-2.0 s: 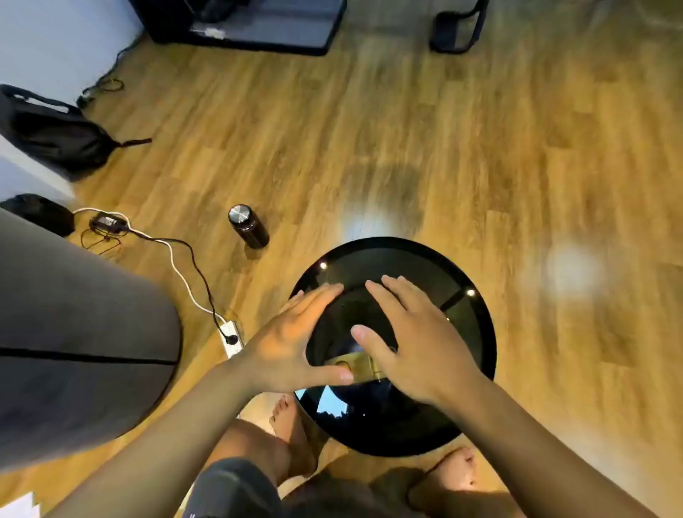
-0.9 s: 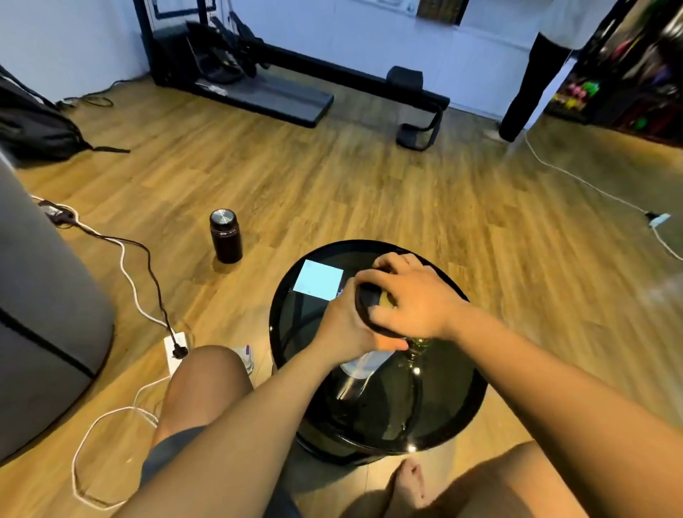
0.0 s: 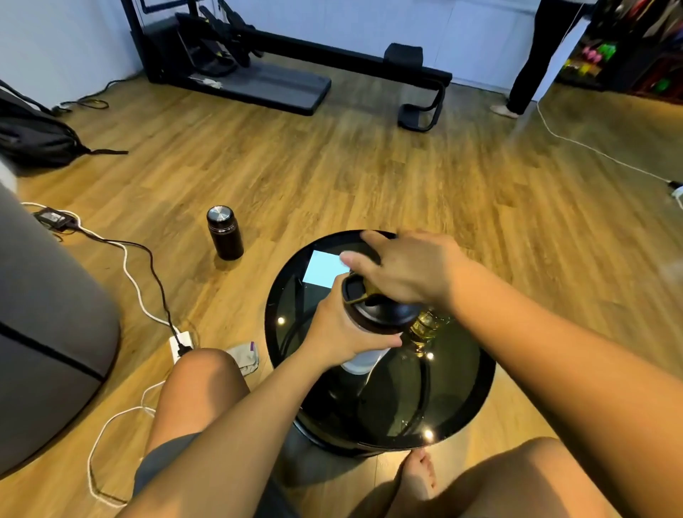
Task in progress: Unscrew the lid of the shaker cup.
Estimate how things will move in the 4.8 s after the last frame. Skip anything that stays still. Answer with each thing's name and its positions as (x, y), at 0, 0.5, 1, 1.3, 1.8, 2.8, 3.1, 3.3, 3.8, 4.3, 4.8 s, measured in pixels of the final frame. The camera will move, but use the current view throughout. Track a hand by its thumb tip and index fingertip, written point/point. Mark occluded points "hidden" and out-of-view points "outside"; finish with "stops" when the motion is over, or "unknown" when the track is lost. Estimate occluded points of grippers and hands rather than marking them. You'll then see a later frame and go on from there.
right hand: (340, 269)/(362, 235) (340, 278)/(356, 259) (358, 327)/(334, 250) (349, 292)/(361, 271) (347, 281)/(383, 268) (337, 322)/(316, 274) (342, 296)/(348, 288) (331, 295)/(330, 282) (366, 335)/(329, 255) (346, 317)/(330, 269) (341, 315)/(321, 236)

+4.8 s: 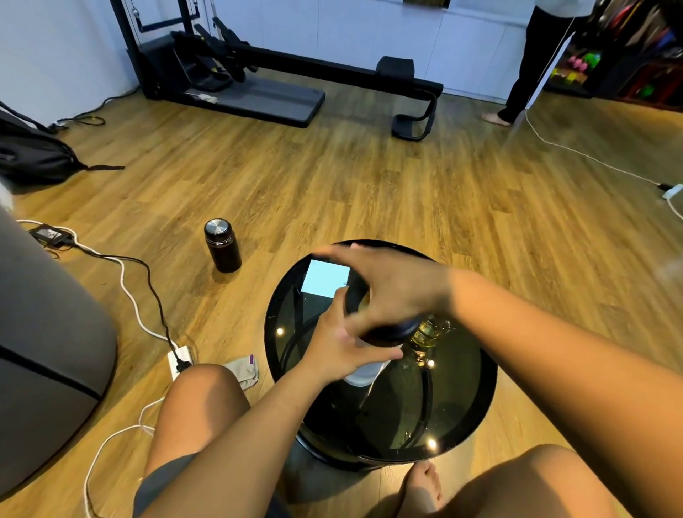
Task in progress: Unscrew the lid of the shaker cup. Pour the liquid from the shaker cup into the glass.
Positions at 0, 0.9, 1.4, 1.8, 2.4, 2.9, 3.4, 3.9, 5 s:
translucent shaker cup: (368, 356) (367, 356) (368, 356) (367, 355) (367, 355) (366, 356) (365, 349) (377, 332) (405, 304)
black shaker lid with gold cap: (382, 311) (380, 311) (379, 309) (377, 312) (383, 310) (383, 311) (377, 305) (484, 327) (494, 375)
left hand: (400, 353)/(366, 293) (397, 353)/(363, 291) (401, 352)/(362, 297) (398, 355)/(369, 303) (400, 354)/(373, 305) (400, 354)/(364, 295) (397, 353)/(363, 294) (401, 353)/(365, 288) (424, 327)/(414, 262)
right hand: (341, 328)/(320, 249) (362, 336)/(335, 284) (372, 347)/(343, 245) (369, 351)/(338, 314) (335, 314)/(332, 243) (343, 286)/(367, 250) (385, 347)/(336, 264) (470, 341)/(476, 284) (515, 357)/(490, 353)

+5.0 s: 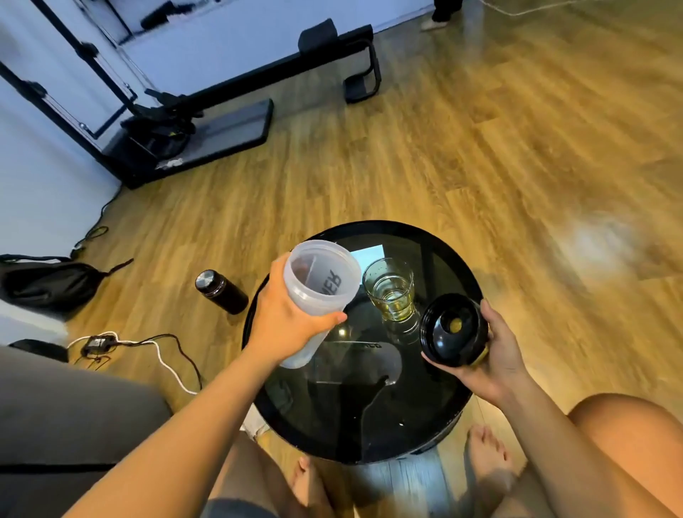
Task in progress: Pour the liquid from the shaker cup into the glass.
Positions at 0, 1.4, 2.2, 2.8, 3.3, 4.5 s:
translucent shaker cup: (314, 302) (298, 281) stops
left hand: (346, 316)/(306, 255) (343, 302)/(329, 241) (342, 305)/(330, 242) (341, 303)/(328, 234) stops

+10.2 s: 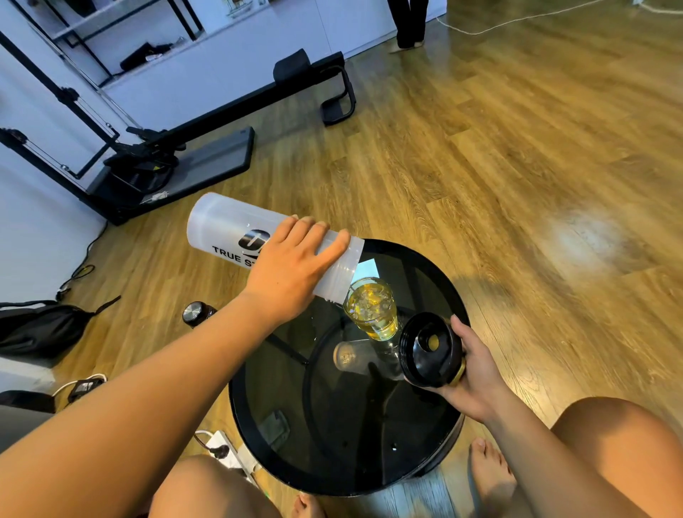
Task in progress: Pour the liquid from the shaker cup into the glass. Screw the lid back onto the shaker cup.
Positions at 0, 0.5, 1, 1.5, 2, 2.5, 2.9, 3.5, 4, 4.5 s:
translucent shaker cup: (275, 247) (281, 234) (278, 261) (274, 276) (282, 331) (271, 365) (268, 368) (260, 384) (260, 382) (267, 403)
black shaker lid with gold cap: (431, 349) (432, 349) (432, 348) (430, 349) (427, 356) (419, 369) (318, 330) (225, 349) (228, 354) (232, 360)
left hand: (311, 283)/(335, 232) (311, 270)/(344, 230) (321, 289)/(330, 230) (322, 306)/(320, 242) (315, 336)/(255, 290) (297, 367)/(239, 337) (303, 375)/(234, 342) (291, 377)/(240, 336) (291, 379)/(247, 341) (289, 381)/(241, 334)
right hand: (445, 322)/(416, 327) (445, 322)/(416, 327) (445, 320)/(417, 327) (442, 319)/(419, 326) (443, 325)/(411, 334) (428, 343)/(403, 350) (287, 325)/(298, 278) (214, 394)/(208, 331) (228, 401)/(212, 346) (230, 402)/(211, 353)

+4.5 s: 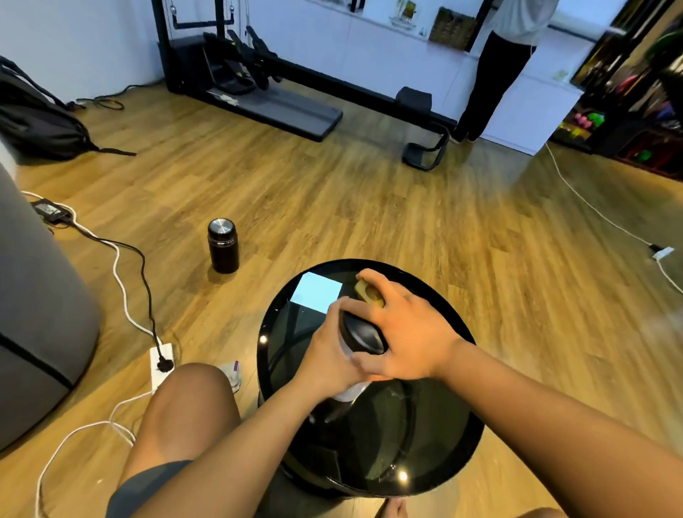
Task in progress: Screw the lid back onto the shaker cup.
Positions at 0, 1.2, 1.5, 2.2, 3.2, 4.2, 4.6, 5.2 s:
translucent shaker cup: (353, 372) (357, 376) (358, 377) stops
black shaker lid with gold cap: (367, 324) (376, 317) (375, 325) (380, 321) (380, 321) (381, 328) (380, 329) (376, 331)
left hand: (389, 369)/(359, 301) (394, 362)/(366, 331) (390, 372)/(364, 309) (405, 380)/(359, 308) (401, 375)/(362, 310) (398, 375)/(360, 305) (400, 371)/(360, 322) (395, 380)/(362, 317)
right hand: (352, 356)/(342, 303) (341, 322)/(363, 296) (349, 346)/(353, 309) (344, 327)/(367, 288) (350, 320)/(371, 306) (339, 328)/(352, 289) (345, 325)/(370, 293) (351, 305)/(362, 286)

